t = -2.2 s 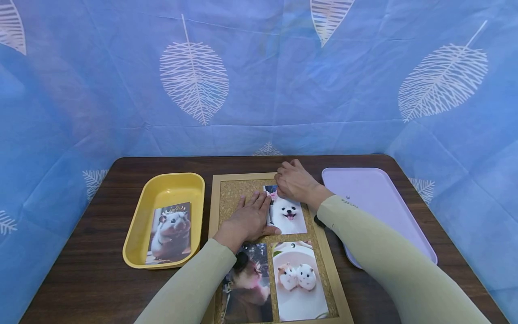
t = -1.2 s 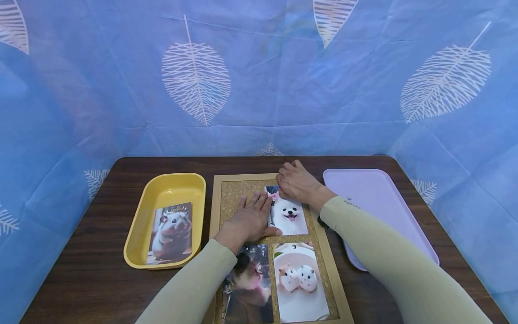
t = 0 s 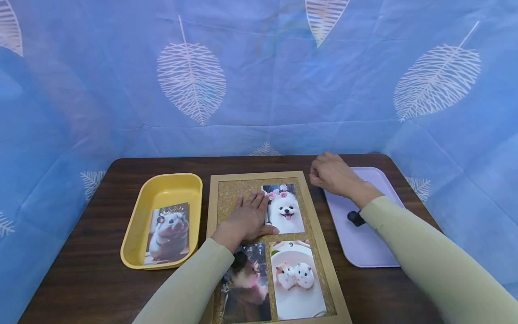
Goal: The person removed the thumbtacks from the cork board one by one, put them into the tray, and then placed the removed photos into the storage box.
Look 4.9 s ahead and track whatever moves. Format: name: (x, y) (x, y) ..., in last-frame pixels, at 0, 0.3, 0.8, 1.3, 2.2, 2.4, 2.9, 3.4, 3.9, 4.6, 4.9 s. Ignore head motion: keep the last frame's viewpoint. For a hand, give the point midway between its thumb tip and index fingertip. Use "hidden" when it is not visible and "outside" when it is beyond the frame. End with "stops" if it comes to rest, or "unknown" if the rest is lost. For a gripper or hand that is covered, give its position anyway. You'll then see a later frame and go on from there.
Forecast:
right hand: (320, 178) (358, 188) (361, 204) (363, 201) (316, 172) (304, 178) (296, 186) stops

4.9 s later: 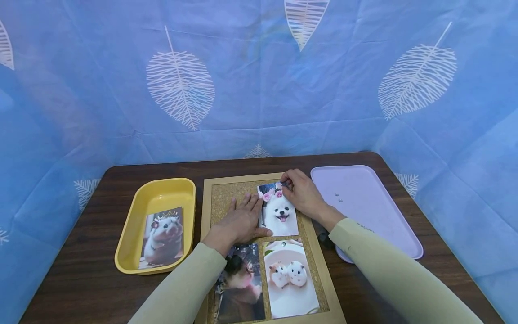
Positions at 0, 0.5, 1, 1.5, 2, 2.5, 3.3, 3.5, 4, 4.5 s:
white dog photo: (278, 210) (276, 208) (273, 206) (273, 202) (260, 198) (241, 198) (197, 198) (190, 198) (178, 200) (162, 209)
right hand: (288, 184) (288, 182) (288, 179) (289, 175) (279, 170) (264, 168) (222, 165) (216, 165) (206, 168) (189, 177)

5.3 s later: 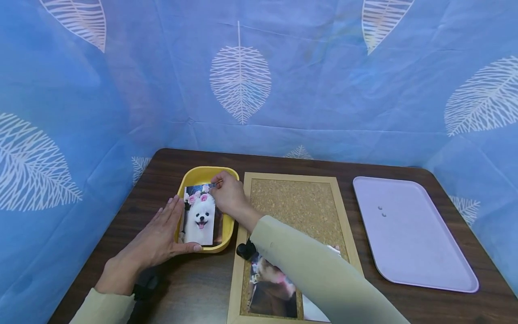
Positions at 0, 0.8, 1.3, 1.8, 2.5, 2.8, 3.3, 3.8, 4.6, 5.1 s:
white dog photo: (199, 214) (203, 220) (203, 220) (211, 222) stops
left hand: (197, 221) (197, 222) (198, 223) (199, 223) (200, 217) (235, 222) (313, 270) (323, 287) unknown
right hand: (217, 186) (215, 194) (217, 198) (223, 201) (286, 177) (325, 197) (339, 233) (334, 248) stops

